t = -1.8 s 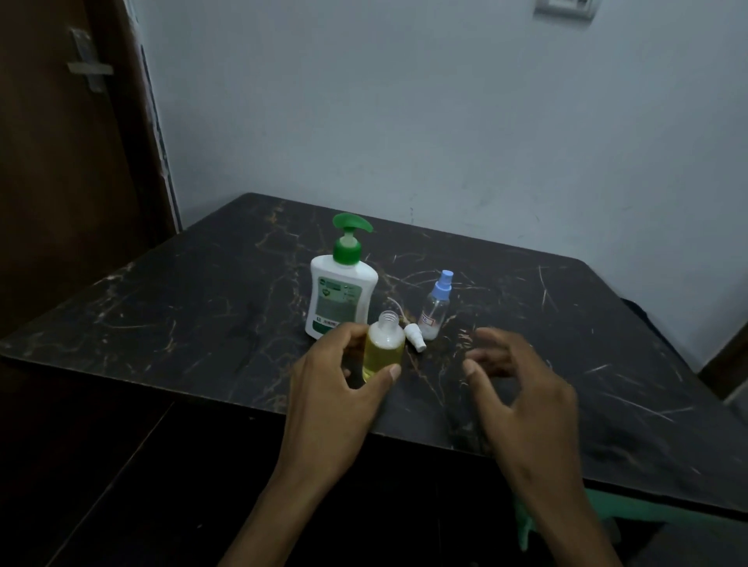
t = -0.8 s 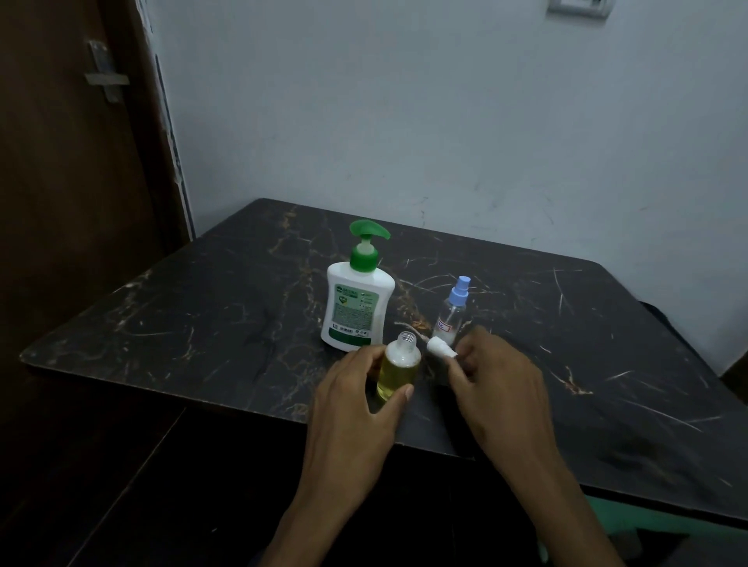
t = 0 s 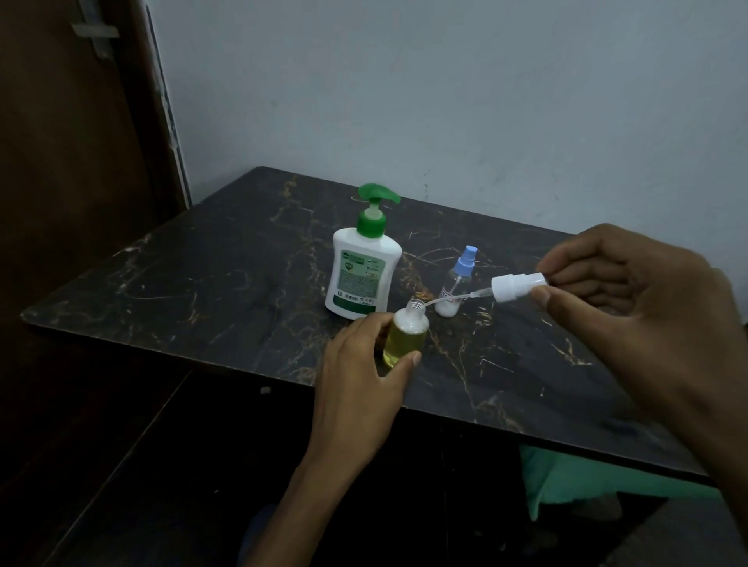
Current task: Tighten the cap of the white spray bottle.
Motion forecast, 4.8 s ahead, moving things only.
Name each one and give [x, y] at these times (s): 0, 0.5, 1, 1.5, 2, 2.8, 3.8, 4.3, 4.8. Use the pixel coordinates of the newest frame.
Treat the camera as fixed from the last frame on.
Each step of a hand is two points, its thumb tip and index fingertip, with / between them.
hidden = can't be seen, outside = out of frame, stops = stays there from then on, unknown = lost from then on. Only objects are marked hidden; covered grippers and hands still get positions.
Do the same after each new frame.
small bottle of yellow liquid: [406, 334] [405, 333] [406, 336] [406, 338] [405, 339] [405, 338] [406, 339] [409, 336] [432, 312]
white spray cap with tube: [514, 286] [442, 285] [419, 298] [418, 302] [418, 296] [416, 305] [422, 299] [422, 297] [446, 276]
left hand: [418, 352]/[409, 321] [419, 352]/[407, 321] [419, 352]/[406, 320] [417, 353]/[405, 317] [418, 353]/[406, 317] [418, 354]/[405, 317] [417, 356]/[407, 318] [422, 353]/[416, 313] [445, 324]/[440, 296]
right hand: [531, 289]/[544, 270] [461, 284]/[448, 267] [424, 292]/[414, 282] [391, 276]/[445, 283] [421, 281]/[417, 277] [403, 289]/[436, 289] [427, 308]/[407, 297] [449, 294]/[459, 276] [449, 298]/[456, 286]

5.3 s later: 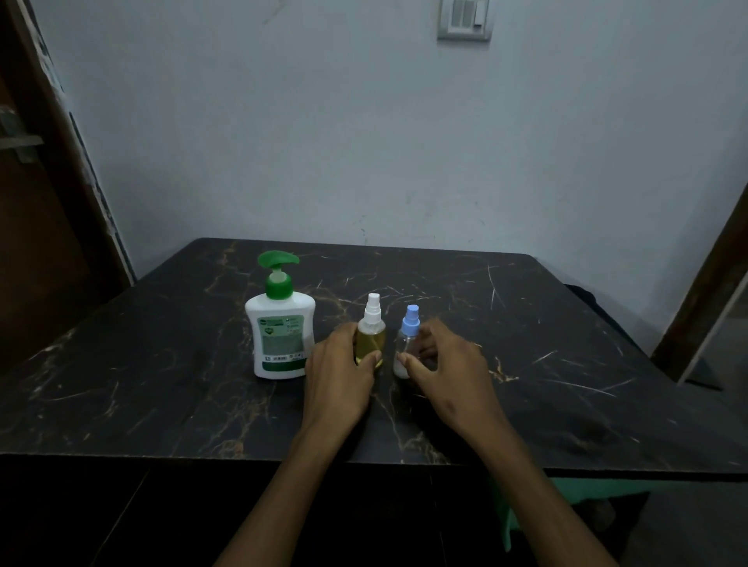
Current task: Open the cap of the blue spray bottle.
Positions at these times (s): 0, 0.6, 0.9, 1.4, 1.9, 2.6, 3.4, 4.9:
small clear bottle: [406, 355] [377, 389] [363, 397] [364, 396] [364, 400] [365, 398] [366, 394] [368, 392]
blue spray cap with tube: [410, 320] [386, 344] [371, 358] [369, 357] [366, 363] [372, 358] [388, 308] [391, 340]
left hand: [378, 350]/[369, 327] [386, 398]/[387, 357] [378, 413]/[378, 378] [380, 415]/[379, 379] [377, 410]/[374, 386] stops
right hand: [401, 357]/[409, 342] [379, 392]/[384, 374] [360, 372]/[376, 351] [347, 362]/[362, 356] [385, 363]/[352, 367] [387, 363]/[358, 380] [371, 321]/[376, 320] [393, 348]/[388, 325]

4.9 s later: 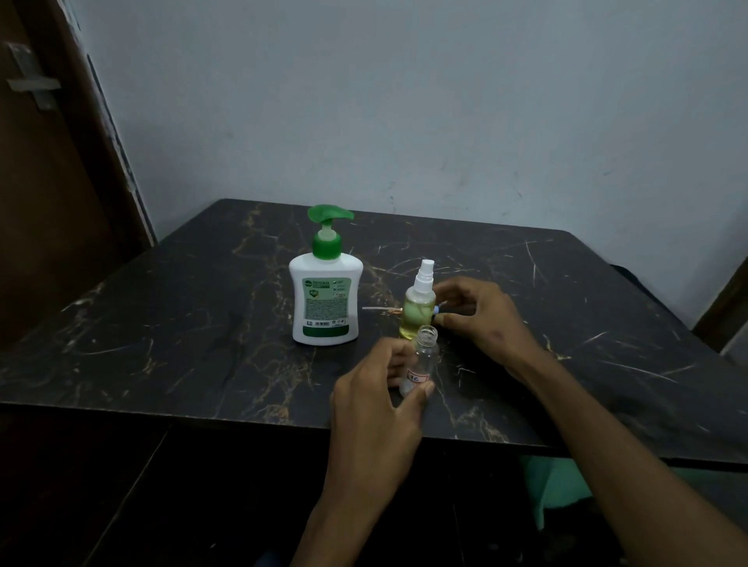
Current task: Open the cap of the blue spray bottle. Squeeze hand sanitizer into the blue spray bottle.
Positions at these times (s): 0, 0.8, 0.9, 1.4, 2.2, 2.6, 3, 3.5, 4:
small clear bottle: [420, 364] [412, 364] [414, 365] [382, 294] [377, 266] stops
left hand: [430, 382]/[422, 357] [419, 377]/[421, 337] [407, 369]/[400, 317] [336, 149]/[340, 154] [330, 182]/[330, 182] [335, 182]/[336, 185] stops
right hand: [436, 320]/[432, 296] [414, 368]/[407, 354] [410, 363]/[412, 354] [375, 311]/[382, 289] [375, 295]/[385, 271] [379, 293]/[387, 259] [374, 297]/[398, 251] [383, 292]/[398, 268] [383, 302]/[406, 255]

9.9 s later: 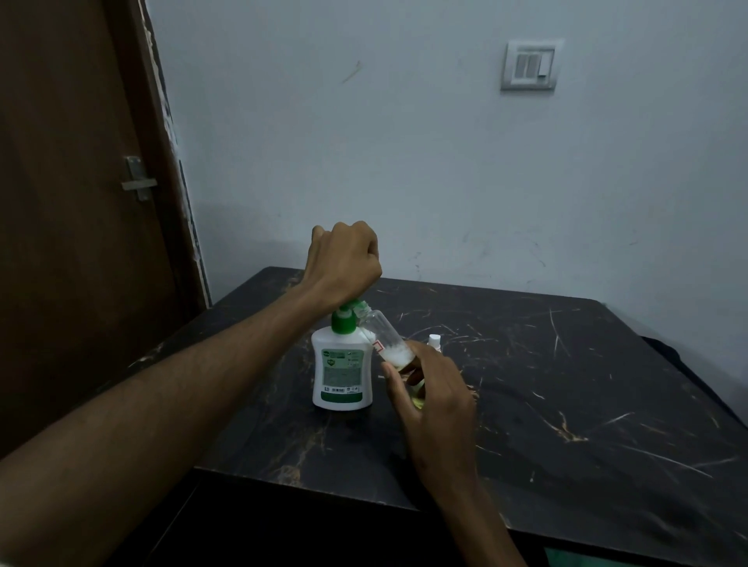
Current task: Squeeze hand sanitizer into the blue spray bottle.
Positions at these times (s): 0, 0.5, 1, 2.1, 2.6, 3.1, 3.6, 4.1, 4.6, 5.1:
left hand: [361, 255]/[370, 265] [364, 254]/[371, 265] [364, 252]/[371, 263] [364, 253]/[373, 264] [366, 250]/[373, 262] [367, 250]/[374, 261] [370, 251]/[378, 262] [374, 253]/[387, 266] stops

